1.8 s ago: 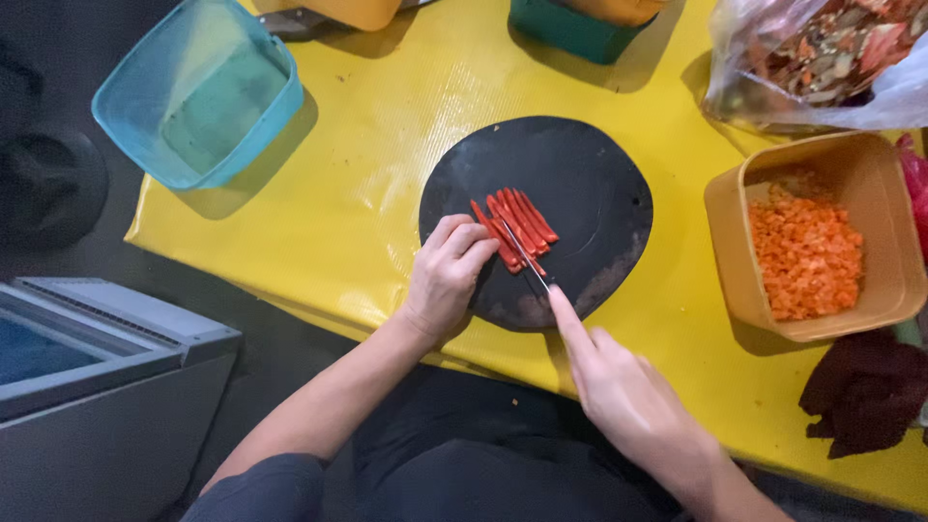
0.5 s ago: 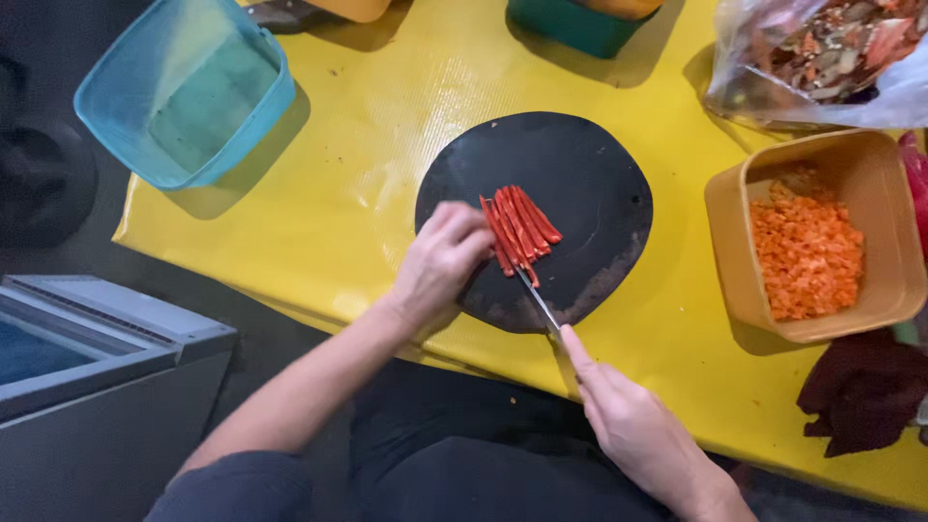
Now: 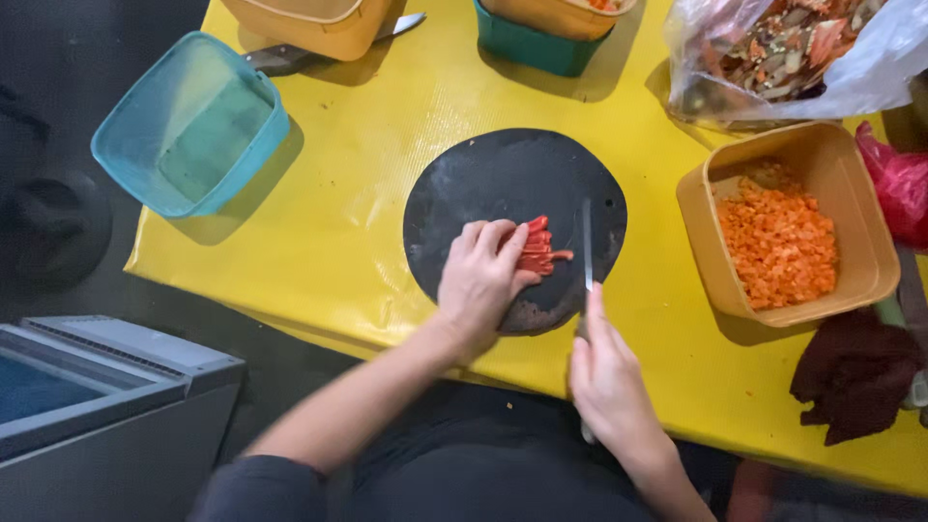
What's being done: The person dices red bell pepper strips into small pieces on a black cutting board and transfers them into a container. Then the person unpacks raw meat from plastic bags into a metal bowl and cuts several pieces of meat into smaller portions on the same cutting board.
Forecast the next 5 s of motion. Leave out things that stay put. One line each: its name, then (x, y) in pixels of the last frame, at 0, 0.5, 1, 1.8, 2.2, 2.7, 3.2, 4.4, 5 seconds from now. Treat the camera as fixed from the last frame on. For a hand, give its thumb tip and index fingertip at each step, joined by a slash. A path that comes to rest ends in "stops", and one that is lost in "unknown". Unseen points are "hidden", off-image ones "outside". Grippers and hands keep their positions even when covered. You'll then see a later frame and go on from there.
kitchen knife with brown handle: (589, 297) (579, 261) (578, 246) (568, 223) (565, 235) (581, 262) (551, 236) (551, 249) (556, 256)
cut red bell pepper: (534, 248) (544, 209) (544, 208) (545, 204) (545, 199) (535, 206) stops
left hand: (534, 284)/(523, 228) (547, 241)/(537, 195) (549, 240)/(539, 195) (546, 233)/(537, 188) (545, 228)/(537, 188) (535, 243)/(520, 184) (526, 228)/(519, 195) (520, 234)/(511, 203) (518, 231)/(513, 205)
right hand: (578, 340)/(598, 279) (585, 324)/(591, 260) (590, 312)/(582, 247) (580, 286)/(574, 224) (577, 300)/(571, 237) (589, 327)/(590, 260) (569, 305)/(562, 243) (564, 317)/(556, 247) (572, 326)/(568, 258)

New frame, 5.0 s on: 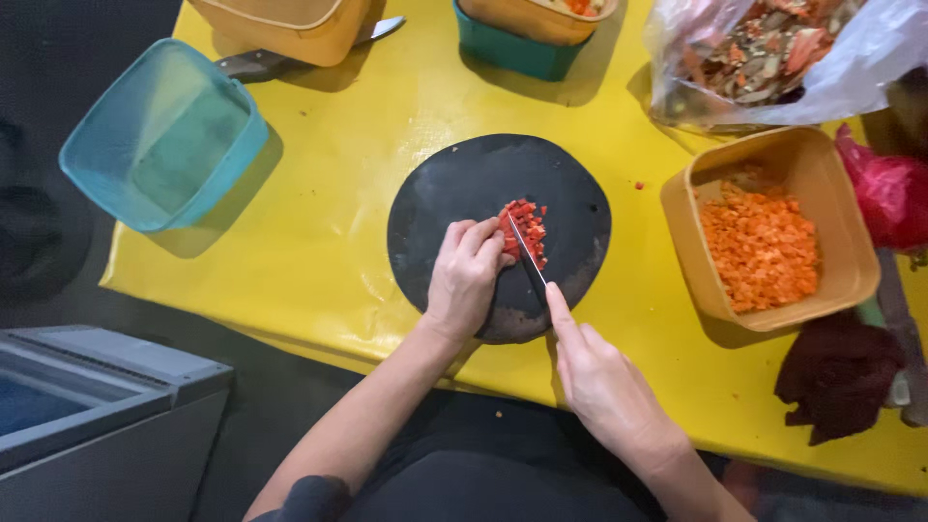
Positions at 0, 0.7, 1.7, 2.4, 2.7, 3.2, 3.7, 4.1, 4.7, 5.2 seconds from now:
kitchen knife with brown handle: (545, 284) (559, 298) (530, 286) (529, 288) (523, 274) (516, 273) (523, 292) (530, 315) (521, 293) (506, 275)
left hand: (506, 258)/(501, 232) (517, 273)/(501, 229) (503, 256)/(498, 244) (497, 261)/(492, 249) (498, 262)/(492, 249) (497, 262)/(497, 248) (486, 256)/(480, 253) (482, 259)/(481, 255) stops
right hand: (562, 356)/(557, 287) (574, 364)/(570, 297) (546, 351)/(537, 288) (550, 353)/(539, 287) (541, 334)/(532, 274) (539, 339)/(526, 275) (546, 364)/(531, 293) (548, 382)/(537, 312) (537, 355)/(529, 291) (537, 344)/(520, 279)

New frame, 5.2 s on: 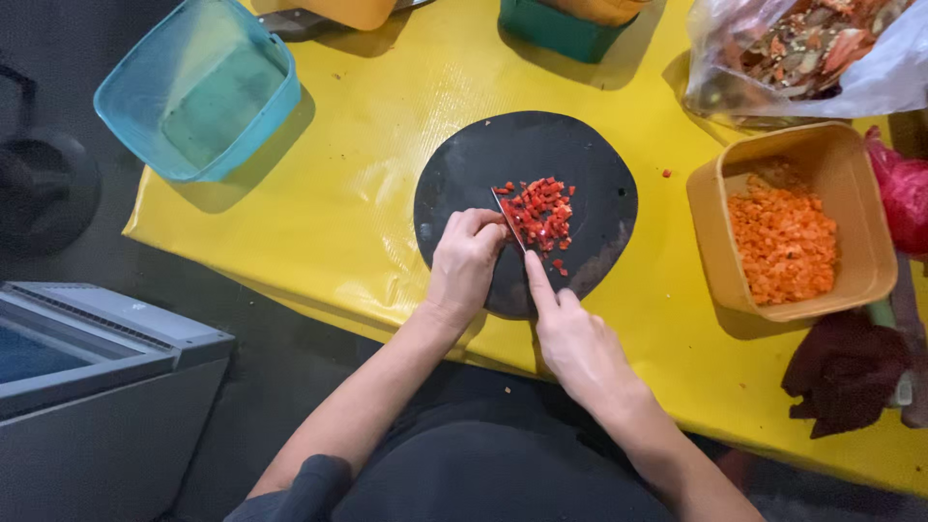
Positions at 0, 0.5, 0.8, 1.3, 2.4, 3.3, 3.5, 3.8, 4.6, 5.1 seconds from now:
kitchen knife with brown handle: (525, 252) (538, 279) (533, 281) (520, 255) (530, 296) (520, 272) stops
left hand: (502, 240)/(504, 233) (500, 235)/(496, 233) (497, 232)/(495, 230) (497, 239)/(498, 231) (490, 235)/(488, 232) (486, 238)/(484, 234) (479, 247)/(476, 227) (490, 238)/(487, 233) stops
right hand: (551, 322)/(539, 256) (559, 349)/(547, 274) (554, 345)/(545, 279) (540, 319)/(532, 257) (545, 356)/(539, 292) (539, 338)/(529, 271) (531, 326)/(523, 262) (534, 332)/(532, 267) stops

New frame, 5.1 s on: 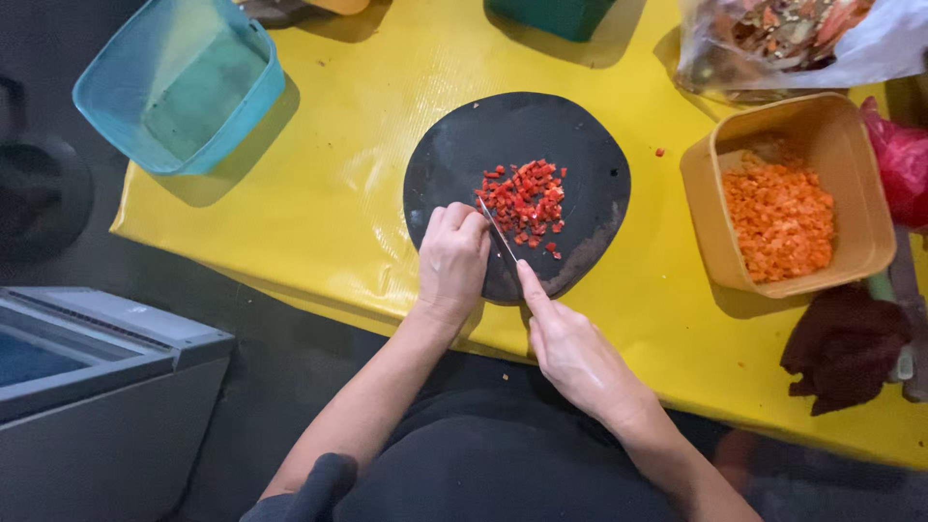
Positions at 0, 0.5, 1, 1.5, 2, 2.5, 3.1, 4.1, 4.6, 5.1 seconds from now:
kitchen knife with brown handle: (516, 264) (528, 283) (514, 266) (548, 247) (649, 287) (604, 308) stops
cut red bell pepper: (523, 200) (523, 195) (521, 203) (518, 199) (511, 182) (511, 182) (511, 182) outside outside outside
round black cutting board: (516, 197) (516, 197) (516, 197) (516, 197) (516, 197) (512, 168) (488, 172) outside outside (454, 214)
orange container of diced carrots: (787, 196) (787, 196) (787, 196) (787, 196) (787, 196) (787, 196) (787, 196) (787, 196) (839, 170) (728, 207)
left hand: (485, 229)/(485, 225) (478, 234)/(473, 212) (472, 234)/(470, 233) (477, 232)/(483, 207) (477, 211)/(501, 173) (422, 170)/(369, 132) (415, 155)/(368, 150) (773, 97)/(750, 71) (677, 18)/(666, 4) (363, 215)/(369, 205)
right hand: (531, 325)/(524, 261) (547, 339)/(537, 275) (535, 327)/(526, 264) (566, 327)/(565, 253) (646, 341)/(678, 313) (638, 109)/(642, 99) (575, 117)/(595, 88) (804, 65)/(812, 66) (834, 135)/(847, 145) (801, 228)/(803, 233)

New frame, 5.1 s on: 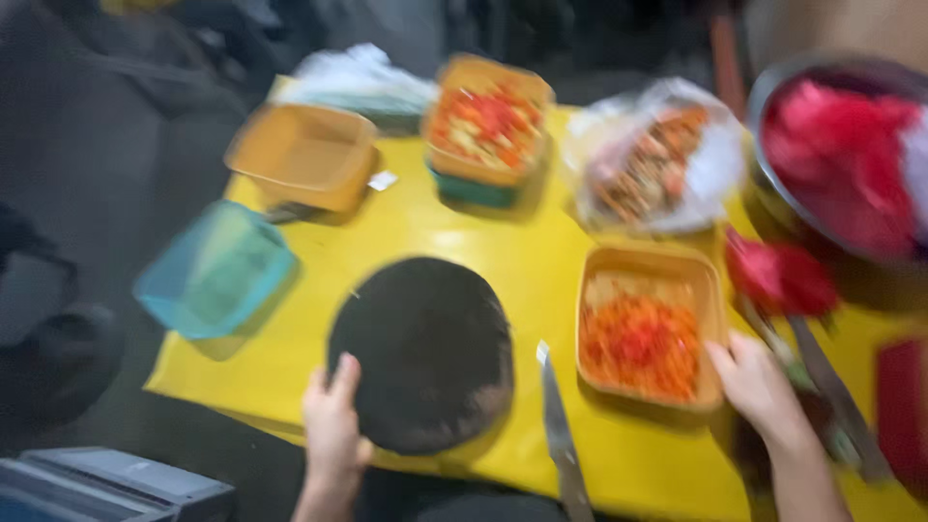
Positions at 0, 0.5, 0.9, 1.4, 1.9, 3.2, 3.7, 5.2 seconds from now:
kitchen knife with brown handle: (561, 442) (561, 442) (561, 442) (561, 442) (575, 431) (654, 372) stops
round black cutting board: (420, 355) (460, 318) (452, 310) (430, 318) stops
orange container of diced carrots: (650, 326) (515, 41) (481, 82) (469, 96) (533, 79) (479, 75) (508, 71) (508, 71)
empty orange container: (303, 155) (303, 155) (303, 155) (303, 155) (303, 155) (494, 295) (574, 314) (729, 348)
translucent teal container: (216, 271) (216, 271) (216, 271) (216, 271) (216, 271) (216, 271) (186, 284) (245, 266)
left hand: (346, 354)/(351, 344) (381, 319)/(385, 313) (380, 301)/(363, 301) (407, 116)/(409, 143) (464, 132)/(426, 135) (472, 124)/(429, 97) (235, 331)/(240, 315) (288, 328)/(274, 283)
right hand: (708, 340)/(713, 344) (582, 67)/(582, 84) (558, 71)/(577, 65) (509, 281)/(524, 230) (578, 422)/(594, 392) (512, 344)/(553, 307) (639, 351)/(636, 331) (773, 191)/(797, 163)

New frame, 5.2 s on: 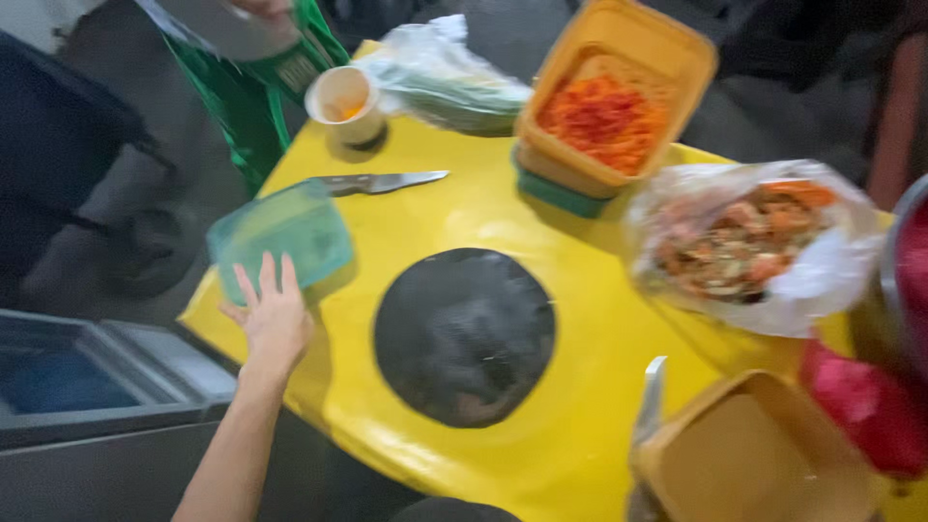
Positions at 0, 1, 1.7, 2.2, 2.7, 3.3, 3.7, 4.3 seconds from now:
empty orange container: (761, 457) (746, 445) (746, 445) (746, 445) (746, 445) (746, 445) (746, 445) (768, 484)
translucent teal container: (280, 241) outside outside (823, 309) (376, 242) (545, 282) outside outside
metal bowl with bagged meat: (911, 268) (911, 268) outside (829, 339) (219, 340) (245, 302) (301, 266) (301, 266)
clear plastic bag of vegetable scraps: (747, 246) (708, 208) stops
left hand: (315, 300)/(311, 255) (840, 291)/(819, 272) (840, 293)/(837, 266) (587, 344)/(605, 282) (141, 451)/(140, 415) (231, 422)/(227, 401) (444, 441)/(453, 414) (678, 449)/(686, 405)
right hand: (870, 301)/(914, 275) outside outside outside (459, 254)/(452, 259) (632, 328)/(636, 282) outside (923, 418)/outside

